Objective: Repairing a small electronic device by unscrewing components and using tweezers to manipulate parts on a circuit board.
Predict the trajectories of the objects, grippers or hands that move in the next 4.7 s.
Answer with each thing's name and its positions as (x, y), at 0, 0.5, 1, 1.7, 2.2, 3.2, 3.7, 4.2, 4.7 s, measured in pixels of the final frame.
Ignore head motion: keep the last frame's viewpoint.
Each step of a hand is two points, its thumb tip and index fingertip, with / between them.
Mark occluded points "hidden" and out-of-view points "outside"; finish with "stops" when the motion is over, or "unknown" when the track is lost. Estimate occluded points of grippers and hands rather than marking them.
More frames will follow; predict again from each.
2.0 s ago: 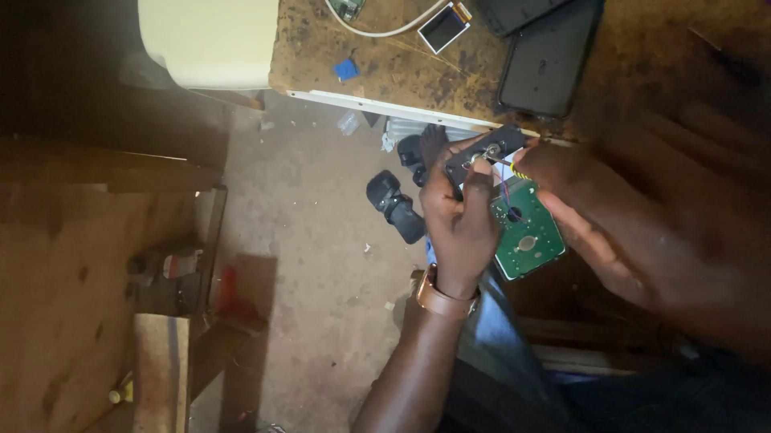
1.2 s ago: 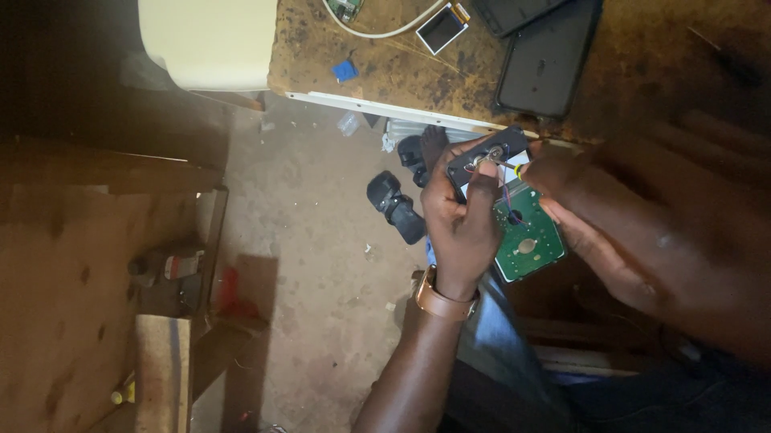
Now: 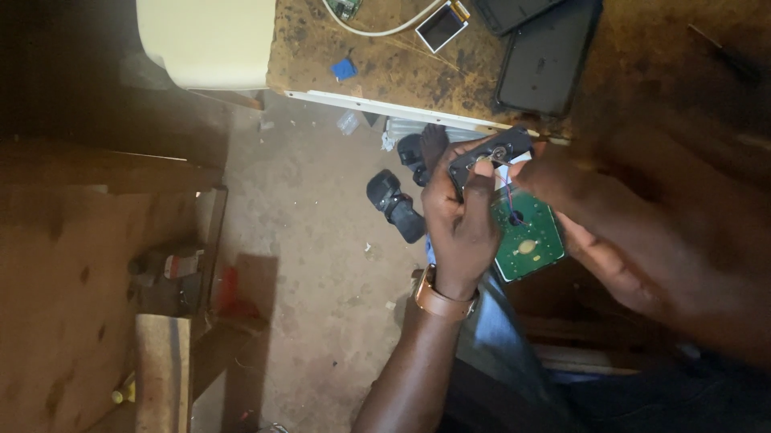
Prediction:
yellow and black screwdriver: (519, 170) (519, 168) (516, 167) (516, 170) (515, 170) (516, 167) (517, 168) (539, 136) (552, 116)
left hand: (481, 160)/(495, 148) (480, 161)/(494, 147) (483, 167)/(499, 142) (499, 166)/(495, 142) (501, 160)/(497, 143) (482, 165)/(496, 141) (478, 161)/(492, 147) (482, 156)/(501, 139) (486, 161)/(498, 131)
right hand: (580, 217)/(513, 162) (555, 206)/(536, 164) (568, 198)/(531, 161) (573, 202)/(520, 157) (569, 198)/(514, 162) (570, 199)/(524, 162) (572, 198)/(526, 166) unknown

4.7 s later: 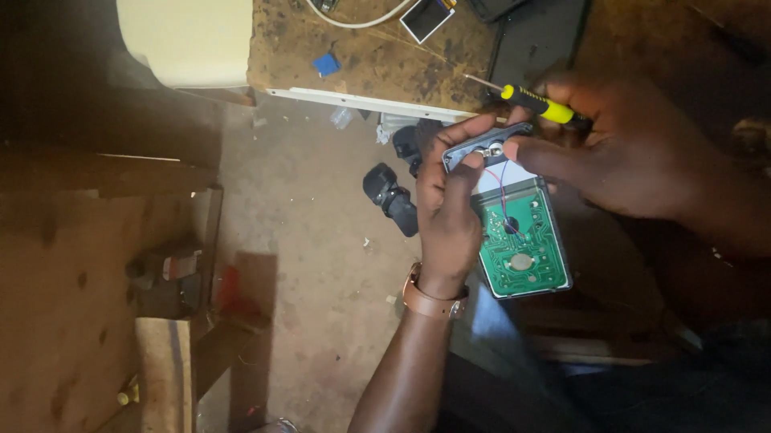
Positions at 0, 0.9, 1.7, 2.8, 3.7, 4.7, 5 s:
opened calculator with green circuit board: (510, 212) (508, 211) (509, 211) (511, 211) (494, 196) stops
yellow and black screwdriver: (545, 108) (535, 115) (537, 112) (534, 114) (598, 175) (564, 194) (549, 191)
left hand: (476, 158)/(488, 126) (473, 154)/(488, 137) (478, 155)/(492, 138) (488, 158)/(491, 140) (467, 154)/(461, 134) (460, 161)/(453, 140) (456, 164)/(445, 142)
right hand: (513, 149)/(516, 139) (506, 149)/(502, 145) (511, 150)/(509, 149) (507, 154)/(509, 151) (580, 185)/(579, 166) (546, 219)/(549, 170) (559, 213)/(520, 128)

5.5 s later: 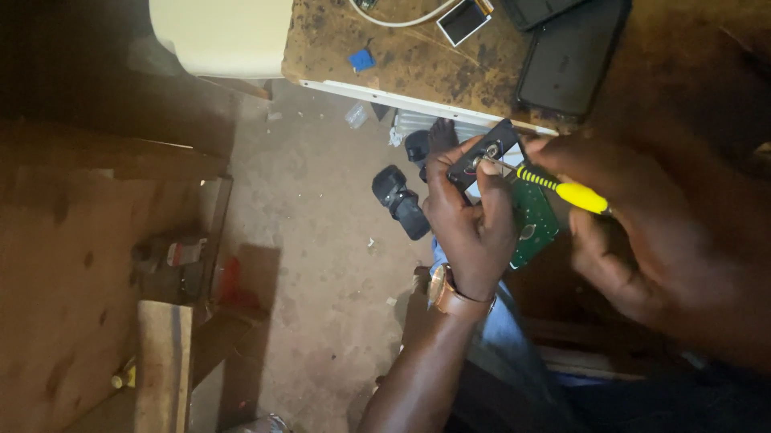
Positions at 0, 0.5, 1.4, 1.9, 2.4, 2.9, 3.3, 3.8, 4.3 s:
opened calculator with green circuit board: (514, 196) (516, 197) (520, 199) (518, 199) (519, 199) (517, 200) (528, 203) stops
yellow and black screwdriver: (576, 194) (577, 194) (580, 190) (577, 191) (584, 185) (583, 185) (579, 192) (578, 191) (639, 149)
left hand: (483, 165)/(473, 146) (485, 170)/(470, 142) (488, 170)/(473, 146) (484, 169)/(473, 149) (488, 170)/(478, 150) (483, 170)/(473, 152) (495, 169)/(489, 147) (497, 165)/(491, 140) (489, 158)/(486, 137)
right hand: (579, 205)/(546, 141) (573, 209)/(551, 153) (569, 210)/(559, 143) (563, 211)/(552, 146) (564, 200)/(563, 119) (567, 197)/(565, 129) (556, 196)/(553, 153) (574, 213)/(548, 164) (616, 171)/(605, 119)

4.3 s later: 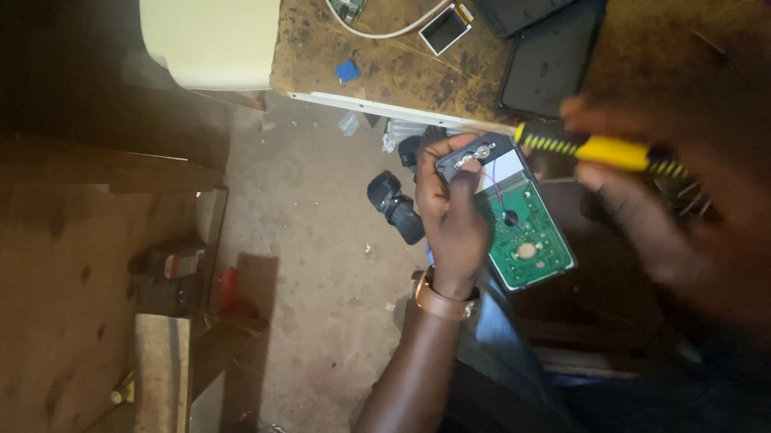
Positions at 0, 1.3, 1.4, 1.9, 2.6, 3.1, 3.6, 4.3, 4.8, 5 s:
opened calculator with green circuit board: (507, 208) (510, 210) (510, 210) (509, 210) (509, 209) (509, 209) (509, 209) (495, 233) (505, 232) (504, 233)
yellow and black screwdriver: (608, 152) (609, 165) (607, 163) (594, 170) (577, 181) (572, 187) (538, 196) hidden hidden hidden
left hand: (472, 163)/(469, 143) (474, 163)/(477, 144) (469, 161)/(478, 144) (470, 165)/(475, 144) (476, 166)/(476, 148) (477, 166)/(475, 148) (479, 168)/(474, 151) (451, 160)/(450, 149) (460, 164)/(462, 156) (459, 160)/(463, 155)
right hand: (588, 173)/(576, 124) (580, 180)/(586, 161) (585, 174)/(585, 149) (578, 189)/(572, 165) (564, 204)/(564, 165) (558, 203)/(552, 169) (523, 225)/(530, 162) (500, 184)/(493, 134) (515, 175)/(502, 146) (507, 177)/(503, 146)

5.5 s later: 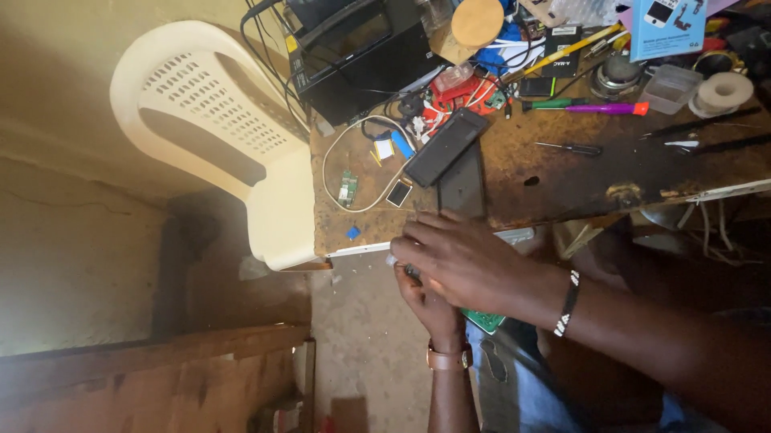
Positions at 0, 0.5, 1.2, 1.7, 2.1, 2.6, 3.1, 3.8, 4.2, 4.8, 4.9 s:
opened calculator with green circuit board: (476, 314) (472, 308) (465, 282) (459, 280) (459, 281) (455, 283) (451, 285) (463, 285) (461, 284) (454, 280) (453, 280)
yellow and black screwdriver: hidden hidden (438, 248) (452, 241) (466, 244) (465, 253) (456, 257) (465, 230) (462, 231) (454, 255) (451, 256)
left hand: (427, 263)/(421, 263) (424, 261)/(420, 258) (424, 260)/(424, 250) (422, 259)/(413, 241) (425, 262)/(415, 240) (424, 266)/(411, 241) (420, 264)/(412, 242) (427, 261)/(430, 249) (431, 264)/(430, 250) (424, 264)/(420, 249) (423, 265)/(420, 249)
right hand: (420, 271)/(399, 251) (424, 273)/(416, 255) (439, 262)/(427, 241) (450, 259)/(427, 217) (445, 255)/(441, 252) (454, 263)/(441, 256) (454, 267)/(438, 255) (448, 256)/(448, 247) (440, 254)/(437, 243) (433, 269)/(415, 259) (431, 269)/(412, 262)

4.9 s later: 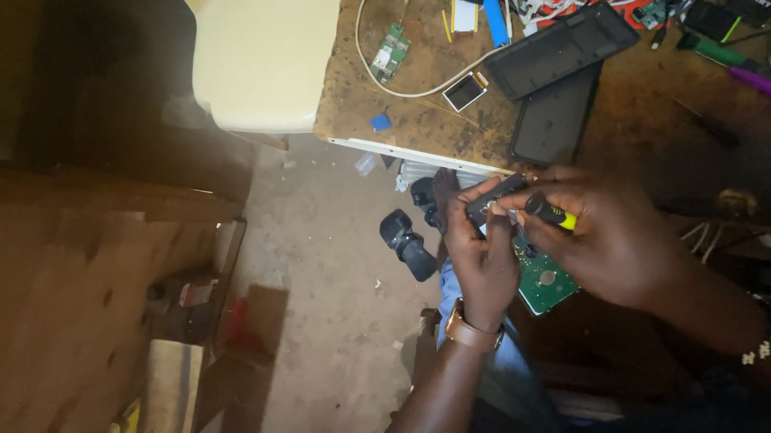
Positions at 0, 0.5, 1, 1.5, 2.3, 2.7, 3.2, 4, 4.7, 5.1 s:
yellow and black screwdriver: (560, 216) (561, 205) (617, 174) (564, 204) (557, 219) (555, 223) (560, 225) (551, 224) (523, 211) (555, 227)
right hand: (517, 223)/(491, 203) (522, 213)/(503, 206) (638, 163)/(591, 173) (569, 212)/(555, 192) (566, 241)/(545, 201) (556, 236)/(535, 197) (538, 252)/(540, 200) (534, 248)/(538, 202) (577, 246)/(531, 216) (549, 245)/(536, 203)

